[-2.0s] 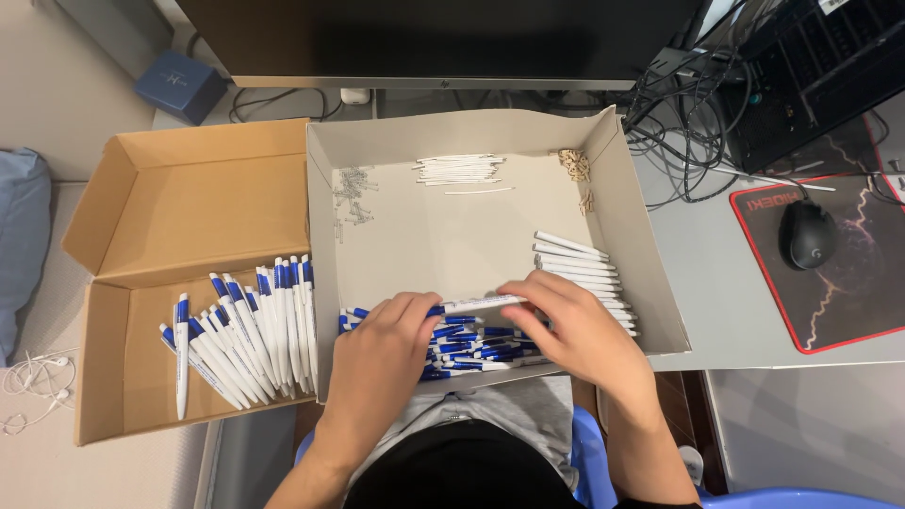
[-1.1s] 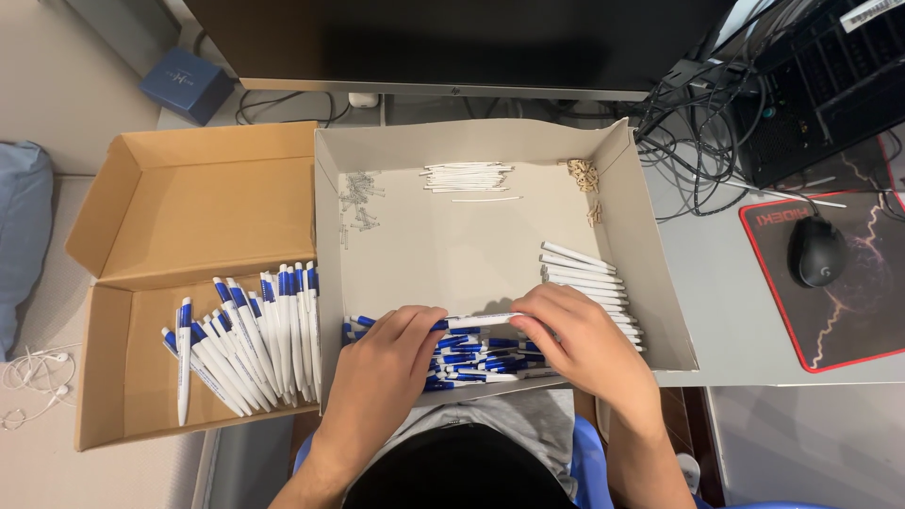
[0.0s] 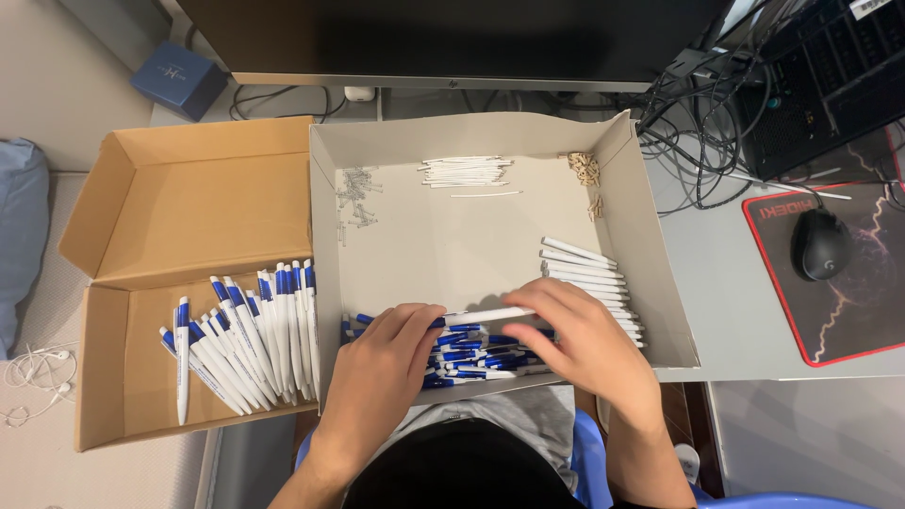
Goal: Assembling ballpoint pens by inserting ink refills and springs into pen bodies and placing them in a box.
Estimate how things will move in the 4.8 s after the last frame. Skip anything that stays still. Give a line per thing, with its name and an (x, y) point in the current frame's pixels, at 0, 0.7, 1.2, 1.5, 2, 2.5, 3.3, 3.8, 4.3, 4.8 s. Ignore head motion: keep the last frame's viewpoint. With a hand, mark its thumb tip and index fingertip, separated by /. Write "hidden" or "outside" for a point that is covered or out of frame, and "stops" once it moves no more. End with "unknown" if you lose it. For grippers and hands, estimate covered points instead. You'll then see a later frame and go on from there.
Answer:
white and blue ballpoint pen: (478, 317) (478, 323) (476, 320) (477, 327) (478, 335) (309, 299) (275, 331) (276, 335) (276, 335) hidden
left hand: (434, 332)/(438, 314) (436, 337)/(442, 317) (437, 336)/(442, 317) (441, 341)/(446, 327) (444, 347)/(454, 324) (271, 347)/(236, 319) (279, 286)/(276, 271) (261, 296)/(256, 284) (254, 329)/(248, 304) (372, 215)/(367, 210)
right hand: (507, 330)/(503, 304) (511, 323)/(515, 321) (508, 326)/(507, 312) (511, 328)/(511, 321) (513, 336)/(524, 342) (547, 324)/(533, 303) (587, 327)/(579, 313) (581, 324)/(571, 312) (576, 327)/(570, 315) (545, 389)/(540, 360)

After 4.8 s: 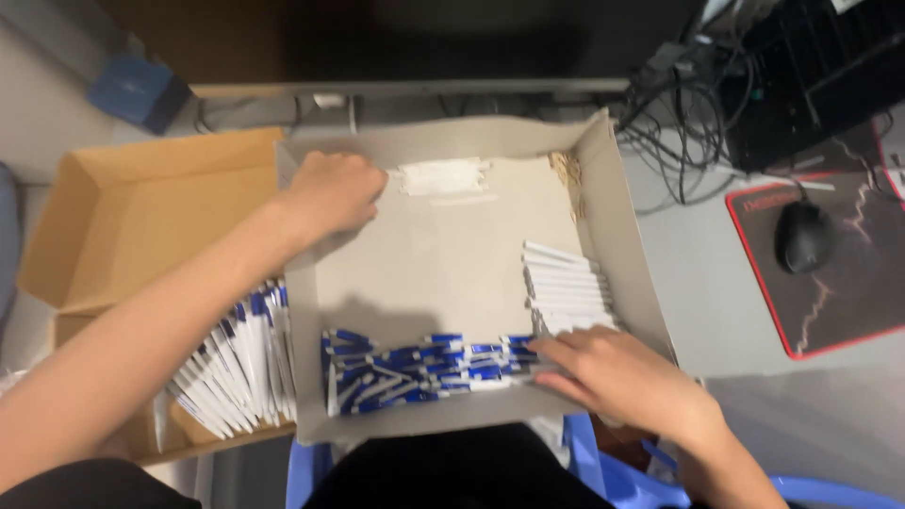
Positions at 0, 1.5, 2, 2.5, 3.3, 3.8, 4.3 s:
thin white ink refill: (464, 201) (488, 233) (506, 319) (508, 374) (512, 428) (521, 374) (518, 424)
left hand: (364, 204)/(359, 199) (403, 220)/(415, 222) (412, 298)/(424, 300) (423, 378)/(441, 379) (415, 320)/(427, 318) (384, 261)/(398, 257) (432, 286)/(445, 271)
right hand: (537, 381)/(532, 352) (511, 224)/(508, 216) (524, 267)/(504, 259) (524, 306)/(503, 296) (521, 359)/(502, 339) (510, 280)/(501, 270) (504, 286)/(491, 279)

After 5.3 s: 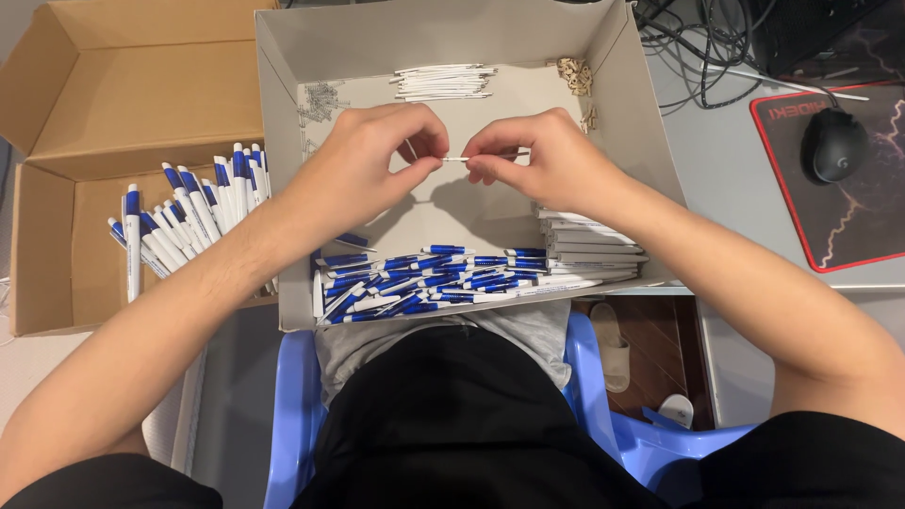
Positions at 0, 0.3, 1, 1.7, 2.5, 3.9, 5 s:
thin white ink refill: (488, 157) (470, 163) (455, 152) (430, 173) (425, 171) (436, 184) hidden
white pen barrel: hidden hidden hidden (546, 160) (526, 144) (488, 193) (440, 193)
left hand: (433, 164)/(442, 154) (447, 162)/(456, 159) (459, 145)/(453, 135) (448, 174)/(441, 176) (428, 174)/(435, 172) (439, 193)/(459, 178) (437, 209)/(431, 210)
right hand: (474, 164)/(460, 164) (476, 165)/(466, 184) (483, 158)/(475, 161) (552, 154)/(552, 159) (506, 152)/(503, 146) (481, 201)/(473, 194) (470, 208)/(453, 185)

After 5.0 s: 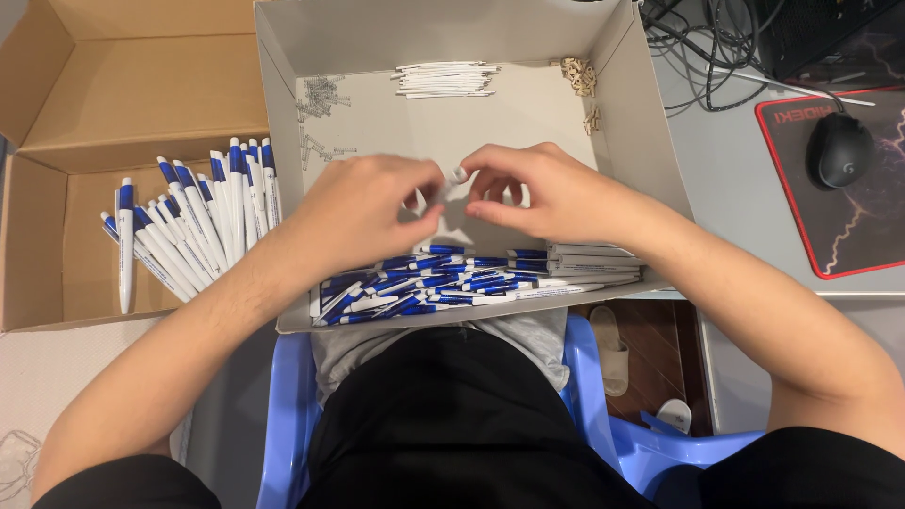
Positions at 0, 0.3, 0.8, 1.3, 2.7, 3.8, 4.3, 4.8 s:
white pen barrel: (444, 192) (420, 162) (412, 162) (415, 166) (421, 178) (428, 203) (424, 187) (416, 193)
blue pen top with white clip: (443, 249) (443, 249) (442, 252) (443, 221) (453, 193) (458, 217) (459, 205) (456, 210)
left hand: (441, 208)/(434, 209) (426, 176)/(418, 181) (410, 169)/(407, 187) (430, 196)/(417, 189) (437, 209)/(413, 198) (443, 237)/(418, 225) (451, 225)/(428, 215) (446, 230)/(418, 224)
right hand: (475, 207)/(457, 184) (477, 232)/(479, 229) (456, 244)/(456, 238) (459, 229)/(461, 222) (614, 123)/(598, 134) (573, 151)/(582, 159) (514, 156)/(496, 137) (488, 186)/(481, 183)

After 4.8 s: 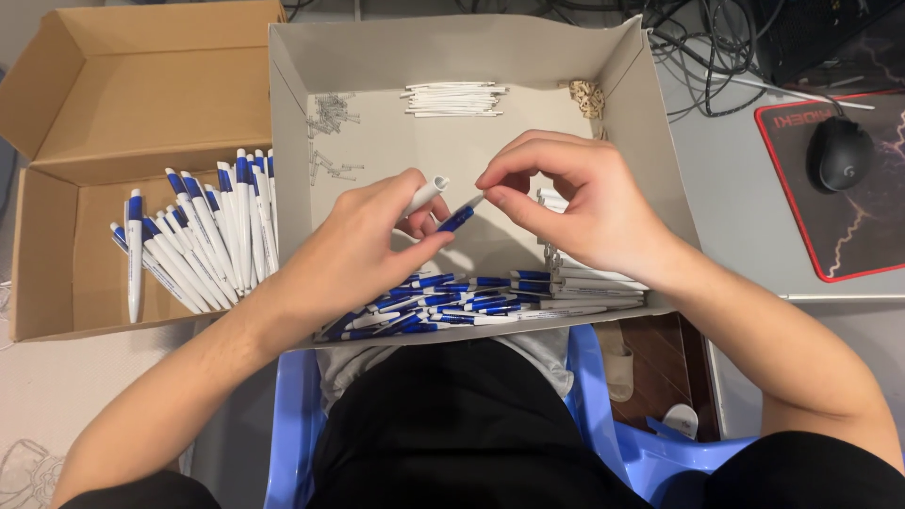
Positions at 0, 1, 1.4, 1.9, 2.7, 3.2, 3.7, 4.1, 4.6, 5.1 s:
white pen barrel: (419, 199) (415, 196) (416, 198) (417, 200) (427, 209) (433, 216) (432, 220) stops
blue pen top with white clip: (458, 216) (450, 219) (453, 221) (456, 220) (505, 177) (489, 209) (492, 213) (482, 222) (483, 226) (491, 217)
left hand: (448, 236)/(420, 231) (442, 232)/(425, 225) (442, 234)/(420, 228) (443, 235)/(407, 231) (440, 216)/(440, 204) (443, 218)/(458, 206) (444, 227)/(459, 215) (440, 235)/(453, 222) (452, 241)/(465, 223) (453, 241)/(468, 209)
right hand: (489, 192)/(483, 190) (474, 216)/(470, 212) (472, 224)/(458, 211) (468, 231)/(453, 207) (506, 183)/(502, 176) (495, 211)/(473, 207) (492, 216)/(470, 213) (485, 230)/(468, 213) (484, 230)/(473, 225) (486, 221)/(470, 222)

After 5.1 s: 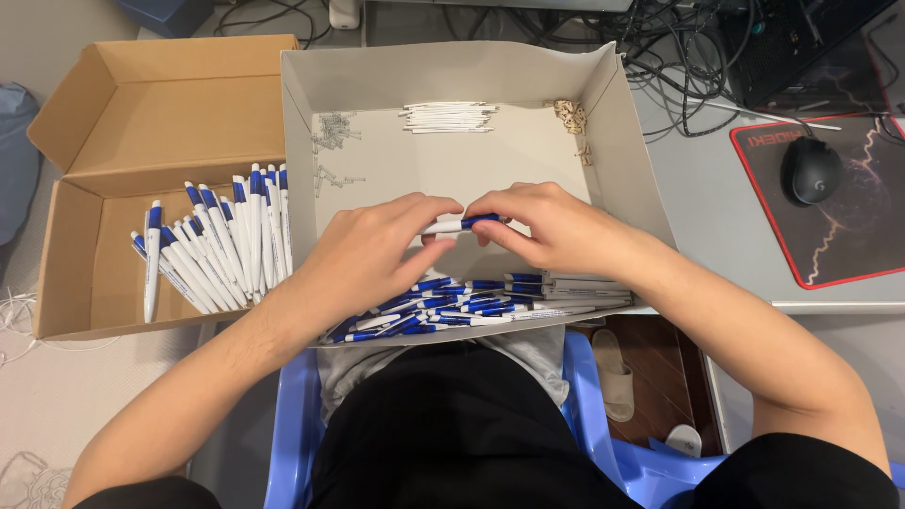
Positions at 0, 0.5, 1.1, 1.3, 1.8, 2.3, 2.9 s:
right hand: (478, 225)/(464, 227) (473, 225)/(467, 235) (484, 221)/(472, 220) (483, 218)/(473, 226) (477, 226)/(472, 232) (479, 225)/(477, 240) (482, 225)/(472, 222)

